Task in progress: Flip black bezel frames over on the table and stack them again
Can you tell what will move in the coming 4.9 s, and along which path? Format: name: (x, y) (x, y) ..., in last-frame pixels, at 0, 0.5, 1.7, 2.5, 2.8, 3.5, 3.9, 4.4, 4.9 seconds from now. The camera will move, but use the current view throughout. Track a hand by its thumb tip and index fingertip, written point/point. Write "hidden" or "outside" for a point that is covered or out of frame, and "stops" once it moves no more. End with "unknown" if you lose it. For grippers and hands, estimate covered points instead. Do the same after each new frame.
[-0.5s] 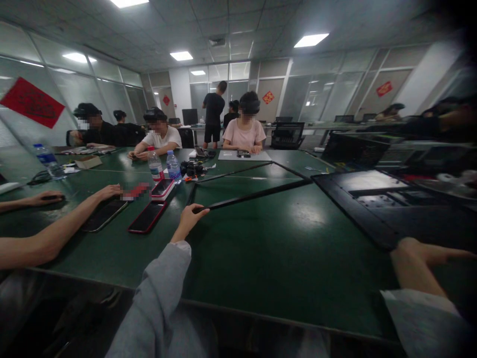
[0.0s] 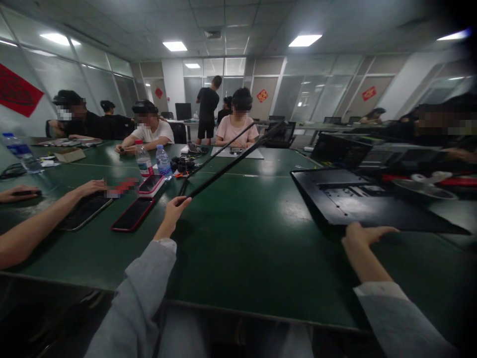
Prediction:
black rectangular bezel frame: (230, 161) (232, 152) (227, 189) stops
black monitor back cover: hidden (266, 190) (226, 194) (228, 195) (228, 193) (228, 192) (230, 192) (230, 193) (227, 194)
left hand: (191, 199)/(187, 198) (189, 197)/(185, 196) (191, 218)/(186, 214) (175, 202)/(171, 201) (176, 201)/(173, 201) (176, 198)/(169, 194) (213, 201)/(209, 192) (198, 198)/(198, 191) (175, 207)/(171, 201)

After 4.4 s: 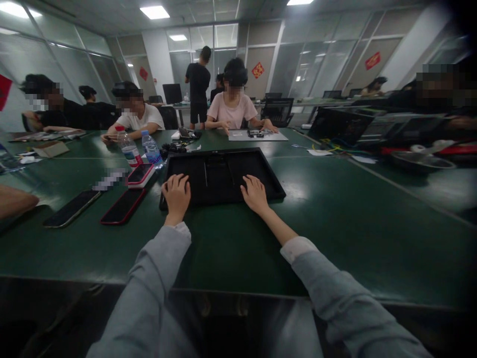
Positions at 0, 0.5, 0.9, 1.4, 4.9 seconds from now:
black rectangular bezel frame: (221, 176) (219, 177) (219, 179) (220, 179) (289, 150)
black monitor back cover: (221, 178) (219, 179) (219, 181) (220, 181) (364, 182)
left hand: (188, 186)/(189, 178) (167, 197)/(163, 192) (165, 192)/(162, 193) (165, 190)/(161, 192) (165, 183)/(155, 178)
right hand: (243, 187)/(241, 177) (274, 191)/(280, 182) (275, 190)/(280, 182) (276, 186)/(277, 182) (335, 177)/(365, 160)

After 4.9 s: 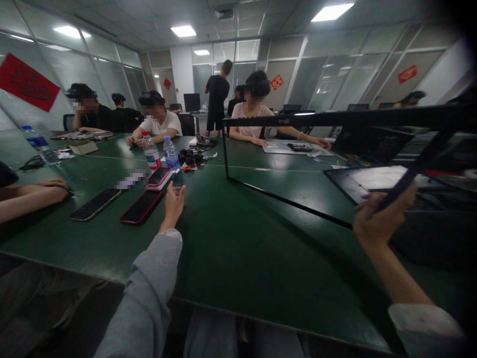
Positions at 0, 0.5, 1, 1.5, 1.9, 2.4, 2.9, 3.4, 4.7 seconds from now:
black rectangular bezel frame: (317, 164) (248, 186) (238, 197) (238, 199) (239, 200) (244, 181) (247, 175) (239, 193) (235, 196)
left hand: (184, 187)/(174, 181) (186, 187)/(183, 184) (186, 198)/(184, 196) (188, 200)/(185, 201) (187, 200)/(184, 199) (182, 188)/(179, 181) (183, 189)/(179, 182) (183, 196)/(180, 193) (184, 200)/(181, 197)
right hand: (374, 198)/(414, 183) (309, 204)/(320, 189) (300, 204)/(300, 200) (297, 206)/(299, 202) (299, 206)/(299, 202) (309, 197)/(314, 186) (310, 195)/(318, 184) (297, 202)/(301, 193) (297, 206)/(294, 201)

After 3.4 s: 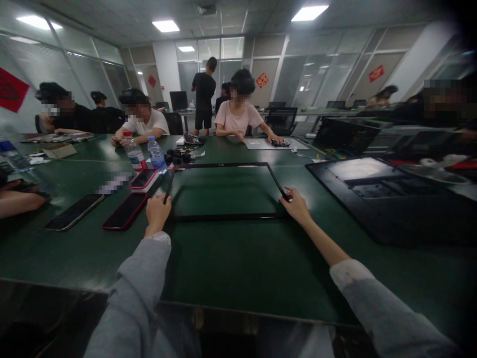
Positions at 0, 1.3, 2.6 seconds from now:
right hand: (280, 197)/(284, 188) (280, 200)/(278, 196) (283, 195)/(282, 190)

